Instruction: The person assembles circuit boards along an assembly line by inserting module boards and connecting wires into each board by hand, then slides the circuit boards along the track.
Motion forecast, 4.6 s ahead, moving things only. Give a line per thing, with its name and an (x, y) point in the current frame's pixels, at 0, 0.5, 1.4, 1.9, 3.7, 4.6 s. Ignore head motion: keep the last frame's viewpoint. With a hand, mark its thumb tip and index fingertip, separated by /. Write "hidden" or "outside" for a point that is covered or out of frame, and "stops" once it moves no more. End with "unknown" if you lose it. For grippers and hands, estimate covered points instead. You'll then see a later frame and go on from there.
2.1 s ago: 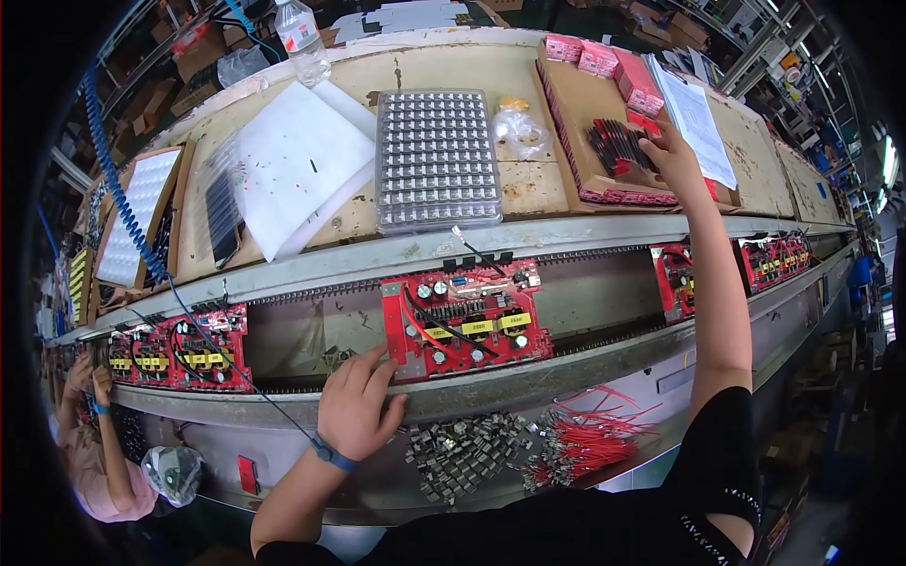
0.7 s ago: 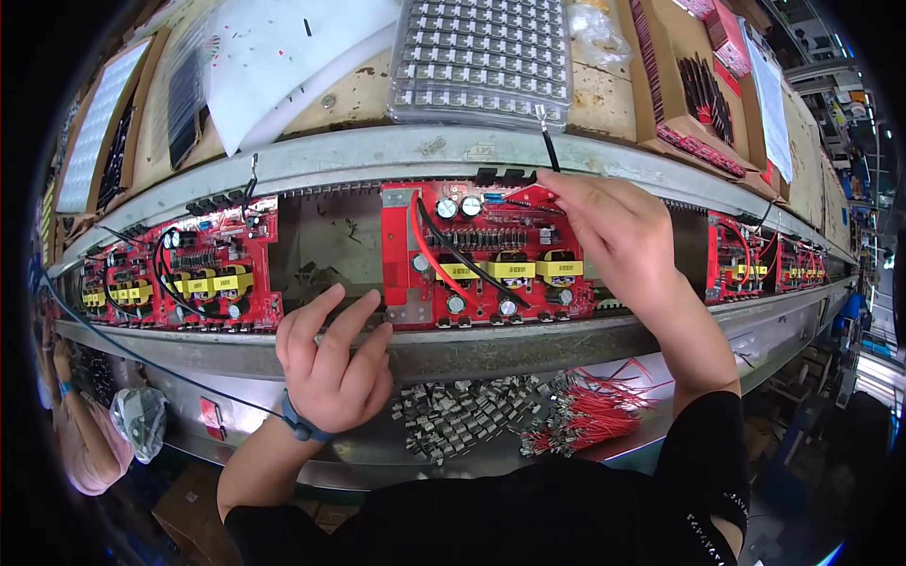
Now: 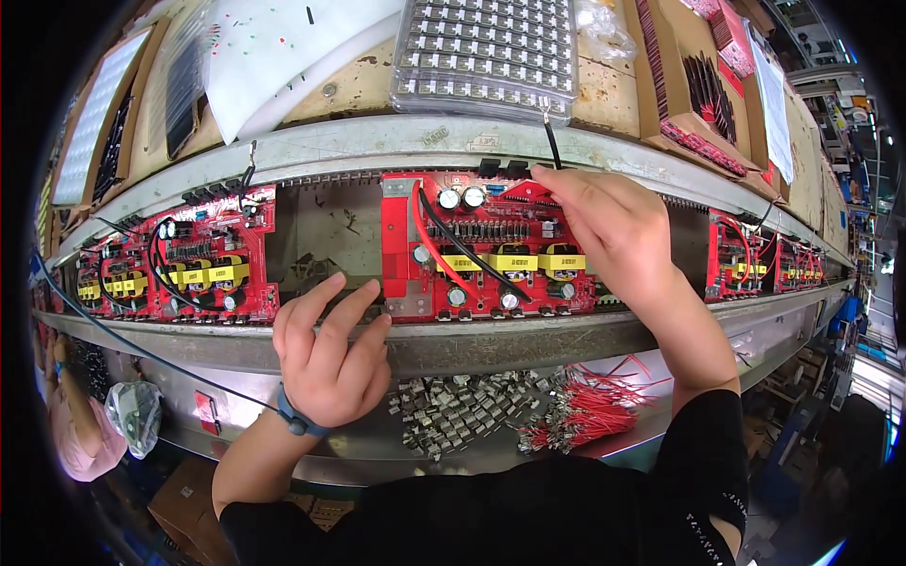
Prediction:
small red module board: (525, 191) (514, 194) (499, 191) (500, 188) (524, 195) (524, 195)
left hand: (368, 346)/(376, 320) (366, 343)/(380, 316) (394, 370)/(416, 311) (403, 374)/(412, 315) (398, 376)/(407, 320) (385, 374)/(406, 320)
right hand: (567, 200)/(538, 171) (548, 219)/(515, 185) (540, 219)/(510, 184) (537, 225)/(509, 184) (609, 190)/(591, 164) (611, 143)/(606, 135)

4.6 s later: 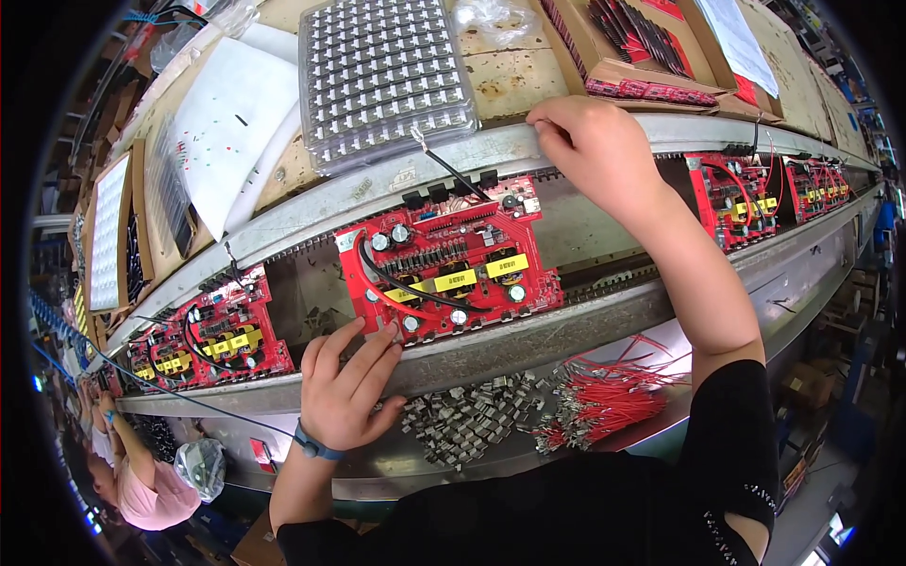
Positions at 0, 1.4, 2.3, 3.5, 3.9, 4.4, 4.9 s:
thin red wire with terminal: hidden hidden hidden hidden hidden (648, 352) (664, 309)
thin red wire with terminal: hidden hidden hidden hidden hidden (651, 348) (666, 304)
right hand: (544, 126)/(539, 119) (541, 123)/(536, 115) (538, 117)/(535, 106) (623, 323)/(605, 284) (658, 346)/(660, 332) (661, 351)/(668, 347) (695, 313)/(693, 305)

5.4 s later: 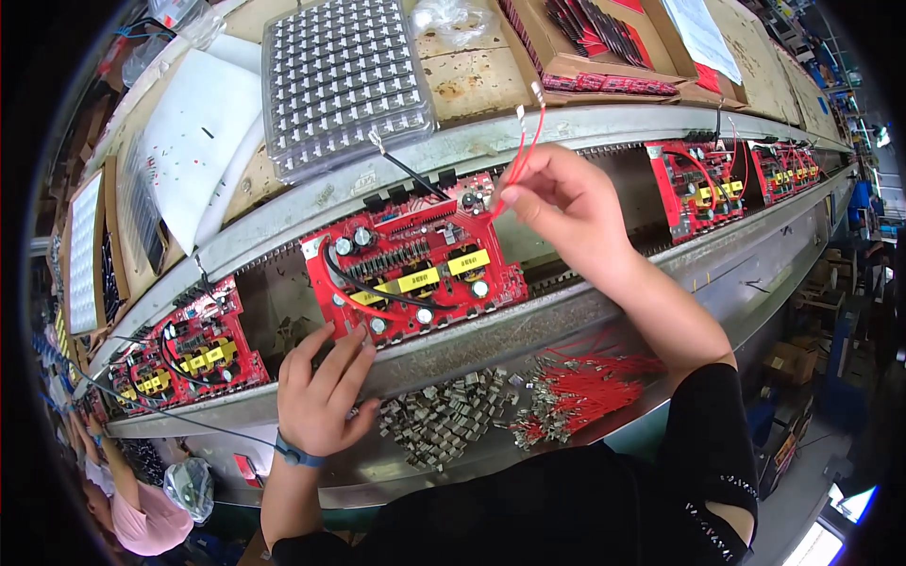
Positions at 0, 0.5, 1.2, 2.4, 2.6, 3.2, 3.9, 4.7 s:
thin red wire with terminal: (517, 158) (495, 184) (447, 169) stops
thin red wire with terminal: (534, 143) (512, 177) (475, 204) (465, 267) (471, 269) (471, 299) (474, 296) (469, 270)
right hand: (506, 196)/(507, 185) (494, 223)/(493, 209) (505, 248)/(501, 235) (496, 294)/(510, 266) (501, 297)/(514, 269) (500, 305)/(519, 275) (504, 304)/(520, 273) (499, 258)/(516, 245)

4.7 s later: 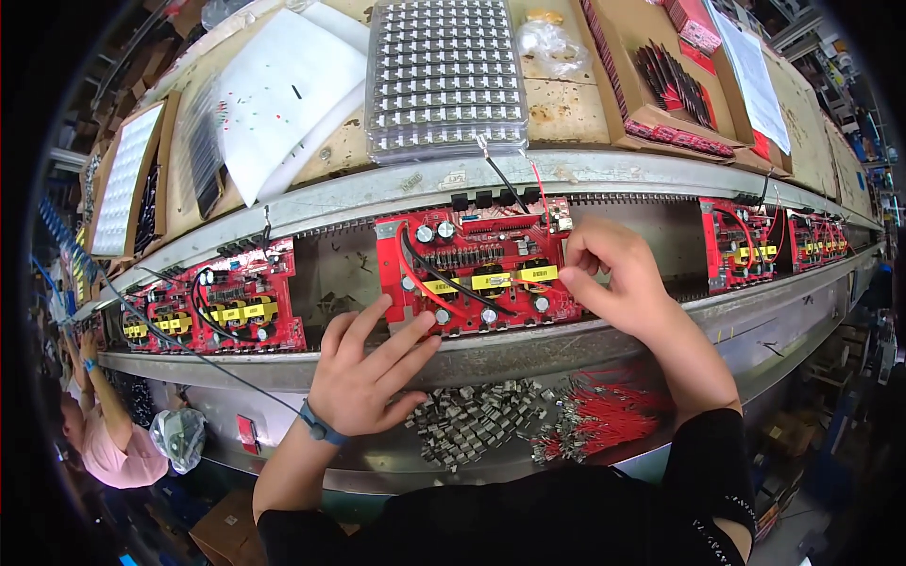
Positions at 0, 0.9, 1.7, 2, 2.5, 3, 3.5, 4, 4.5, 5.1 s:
small red module board: (498, 222) (498, 215) (673, 211) (714, 212) hidden hidden hidden hidden hidden hidden
red circuit board with yellow transformers: (478, 269) (481, 260) (649, 243) (692, 241) (709, 243) stops
red circuit board with yellow transformers: (243, 300) (243, 300) (243, 300) (243, 300) (250, 298) (253, 288) (338, 276) (476, 271) stops
red circuit board with yellow transformers: (743, 245) (743, 245) (749, 250) (772, 249) (777, 247) stops
left hand: (415, 391)/(429, 338) (413, 387)/(391, 341) (390, 353)/(370, 312) (380, 347)/(361, 298) (210, 285)/(172, 262) (198, 277)/(191, 273) (264, 283)/(252, 259) (406, 342)/(367, 265) (398, 343)/(361, 273) (390, 358)/(371, 296)
right hand: (561, 277)/(578, 268) (411, 336)/(389, 312) (573, 273)/(579, 267) (630, 262)/(629, 249) (668, 253)/(667, 208) (668, 255)/(665, 212) (664, 247)/(661, 210) (561, 408)/(559, 403) (552, 414)/(546, 411) (572, 394)/(558, 384)

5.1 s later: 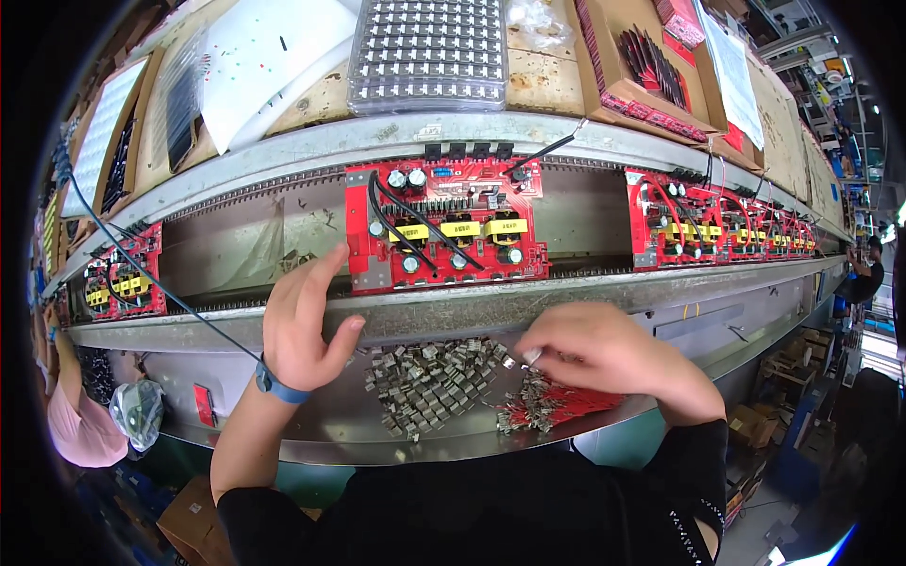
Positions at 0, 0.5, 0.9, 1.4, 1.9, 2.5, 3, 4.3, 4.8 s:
small silver USB connector: (531, 355) (549, 182) (546, 184) (543, 183) (543, 185) (543, 185) hidden hidden hidden
small red module board: hidden hidden hidden hidden hidden (636, 60) (483, 168) (475, 171) (469, 174)
left hand: (352, 316)/(336, 246) (357, 325)/(355, 252) (358, 324)/(362, 257) stops
right hand: (540, 358)/(526, 347) (552, 190)/(548, 174) (549, 194)/(546, 177) (561, 191)/(555, 172) (683, 88)/(700, 85) (651, 65)/(654, 57) (505, 166)/(502, 155) (500, 168)/(496, 157) (496, 178)/(494, 167)

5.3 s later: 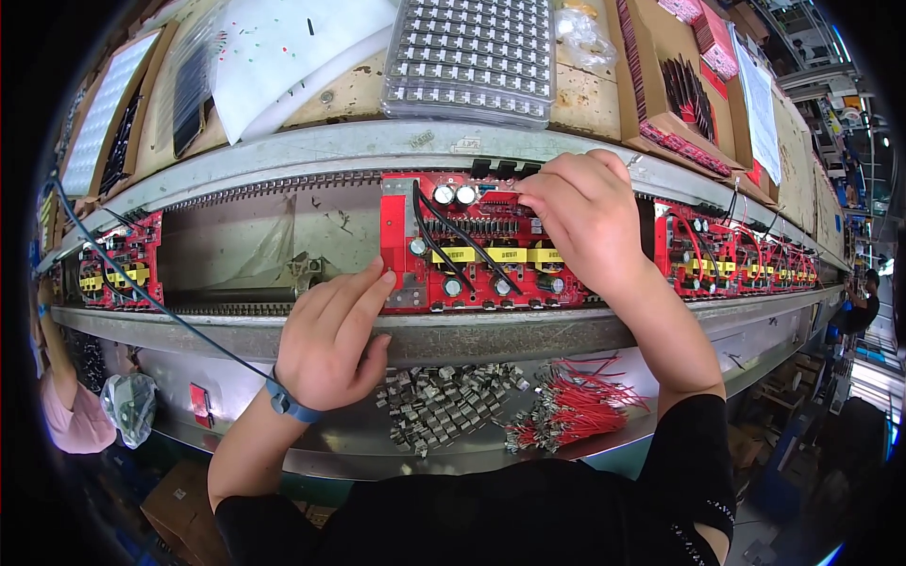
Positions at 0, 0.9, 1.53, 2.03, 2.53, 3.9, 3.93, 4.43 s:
small red module board: (503, 198) (518, 187) (517, 189) (512, 195) (502, 202) (517, 195) stops
left hand: (366, 338)/(387, 272) (366, 345)/(386, 283) (364, 347)/(383, 285) (364, 347)/(382, 285) (367, 345)/(385, 283) (351, 267)/(392, 218) (352, 264)/(395, 217) (339, 242)/(410, 214)
right hand: (528, 197)/(527, 190) (542, 189)/(547, 180) (540, 192)/(544, 183) (535, 200)/(538, 190) (527, 211)/(524, 198) (557, 172)/(554, 164) stops

